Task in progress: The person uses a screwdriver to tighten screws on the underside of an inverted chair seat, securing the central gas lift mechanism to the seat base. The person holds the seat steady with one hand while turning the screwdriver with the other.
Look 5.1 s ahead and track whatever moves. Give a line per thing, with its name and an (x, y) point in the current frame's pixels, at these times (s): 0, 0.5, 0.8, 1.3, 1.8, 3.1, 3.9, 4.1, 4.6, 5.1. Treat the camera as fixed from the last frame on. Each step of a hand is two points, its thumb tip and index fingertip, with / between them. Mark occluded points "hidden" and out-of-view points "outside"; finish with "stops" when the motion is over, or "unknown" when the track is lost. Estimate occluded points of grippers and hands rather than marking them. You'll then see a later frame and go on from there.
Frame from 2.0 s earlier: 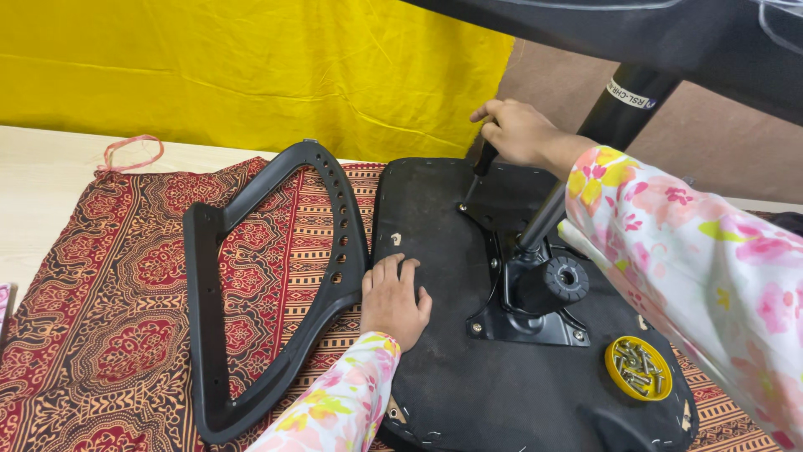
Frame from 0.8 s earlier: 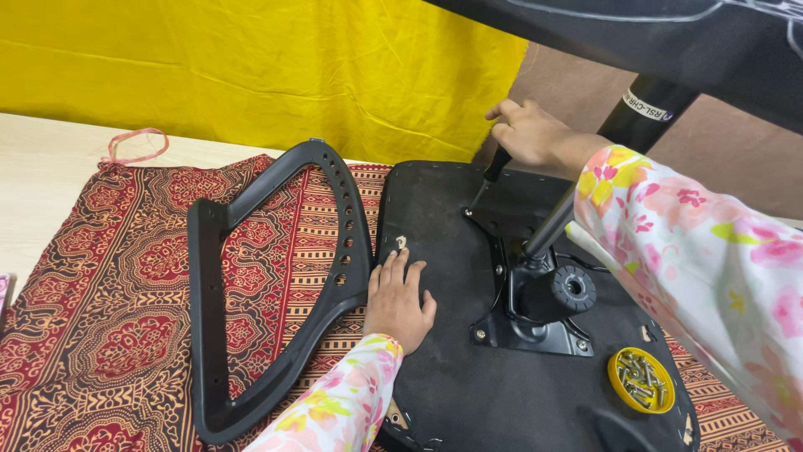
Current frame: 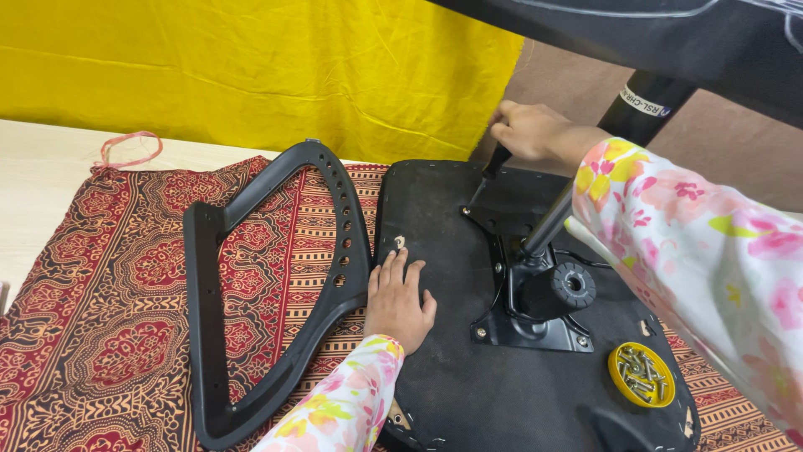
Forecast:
left hand: (426, 292)/(417, 260) (426, 292)/(417, 259) (427, 291)/(418, 260) (426, 292)/(417, 259) (427, 290)/(418, 259) (427, 290)/(417, 258) (427, 279)/(420, 250) stops
right hand: (495, 125)/(495, 117) (489, 126)/(487, 113) (501, 126)/(511, 136) (496, 128)/(500, 118) (495, 133)/(493, 113) (497, 136)/(501, 125) (491, 134)/(498, 128) (493, 141)/(486, 133) (498, 135)/(494, 127) (495, 138)/(491, 140)

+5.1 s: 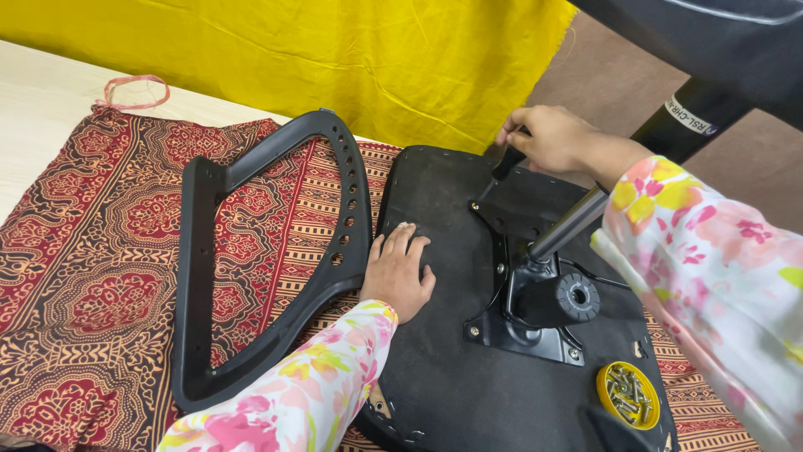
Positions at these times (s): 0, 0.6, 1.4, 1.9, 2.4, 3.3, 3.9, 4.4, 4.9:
right hand: (516, 140)/(511, 141) (522, 132)/(534, 138) (517, 138)/(518, 117) (503, 127)/(509, 106) (518, 125)/(514, 119) (514, 140)/(510, 121) (522, 132)/(535, 159) (514, 181)/(512, 149) (500, 157)/(496, 148)

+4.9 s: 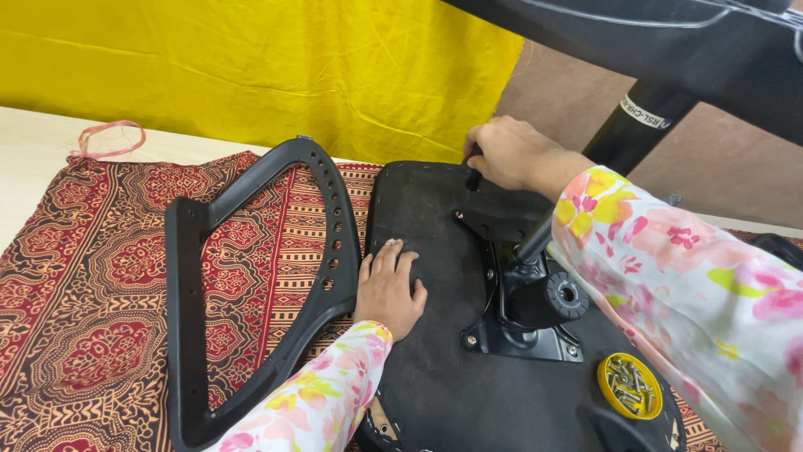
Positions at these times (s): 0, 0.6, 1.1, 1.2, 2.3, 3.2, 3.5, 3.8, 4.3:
black-handled screwdriver: (474, 178) (487, 185) (483, 187) (484, 188) (487, 192) (516, 263) (543, 361) (646, 394) (665, 371)
left hand: (418, 283)/(411, 254) (417, 283)/(411, 254) (418, 284)/(411, 255) (418, 284)/(411, 255) (417, 281)/(411, 252) (424, 325)/(413, 281) (423, 336)/(412, 290) stops
right hand: (475, 164)/(471, 156) (487, 158)/(517, 159) (495, 183)/(482, 180) (499, 188)/(482, 180) (480, 176)/(511, 181) (509, 300)/(508, 301) (526, 374)/(531, 380) (614, 390)/(616, 387) (627, 381)/(645, 380)

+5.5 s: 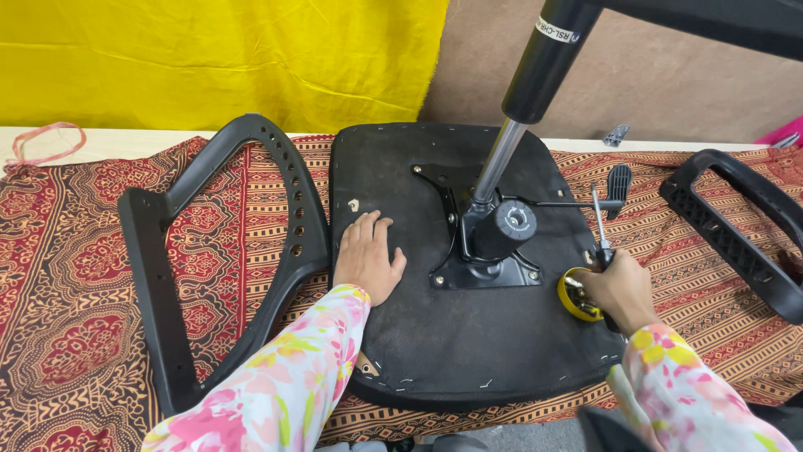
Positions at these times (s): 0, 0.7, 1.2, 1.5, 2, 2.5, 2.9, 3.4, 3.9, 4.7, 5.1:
black-handled screwdriver: (606, 256) (560, 176) (546, 167) (547, 168) (543, 170) (547, 165) (550, 161) (543, 151) (540, 135) hidden hidden
silver screw: hidden (527, 180) hidden hidden hidden hidden (499, 177) hidden hidden hidden hidden
left hand: (398, 251)/(386, 220) (496, 205)/(486, 172) (500, 203)/(486, 176) (499, 204)/(487, 173) (494, 206)/(485, 181) (493, 203)/(484, 182) (454, 216)/(441, 181) (410, 227)/(393, 198) stops
right hand: (575, 274)/(603, 270) (533, 173)/(528, 177) (524, 170)/(524, 168) (520, 171)/(521, 175) (513, 172)/(511, 176) (509, 175)/(510, 180) (528, 162)/(523, 169) (549, 163)/(550, 151) (541, 120)/(553, 96) (536, 119)/(530, 112) (536, 108)/(529, 109)

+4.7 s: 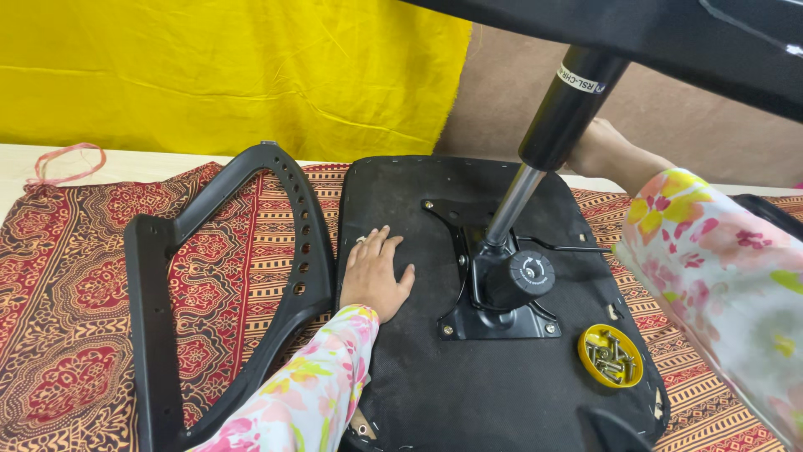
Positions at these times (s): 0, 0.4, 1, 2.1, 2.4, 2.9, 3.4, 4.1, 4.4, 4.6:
right hand: (552, 157)/(546, 151) (553, 146)/(545, 147) (567, 141)/(562, 146) (550, 151)/(540, 137) (564, 156)/(560, 141) (554, 150)/(552, 140) (560, 145)/(553, 140) (559, 132)/(544, 128) (564, 135)/(558, 136) (563, 134)/(555, 132)

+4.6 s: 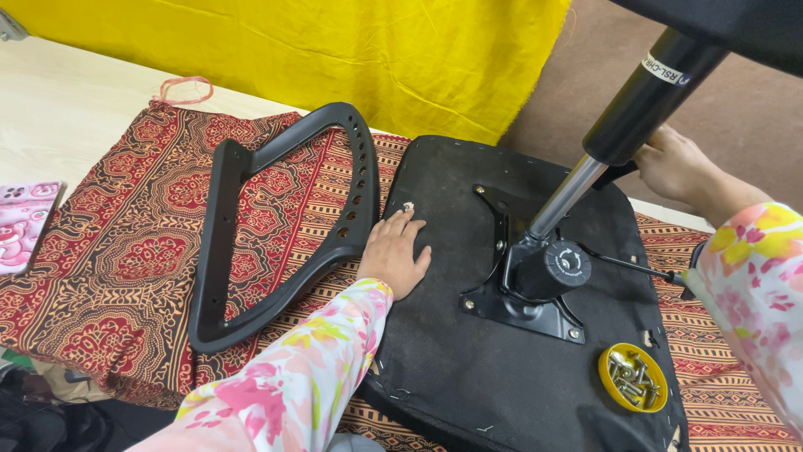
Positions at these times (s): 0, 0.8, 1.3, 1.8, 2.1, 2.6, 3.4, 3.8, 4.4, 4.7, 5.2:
right hand: (633, 145)/(626, 143) (628, 145)/(626, 148) (628, 146)/(630, 147) (632, 141)/(628, 142) (632, 142)/(632, 143) (629, 142)/(628, 147) (621, 158)/(613, 153) (622, 152)/(611, 152) (620, 155)/(607, 153) (617, 152)/(604, 152) (627, 145)/(619, 129)

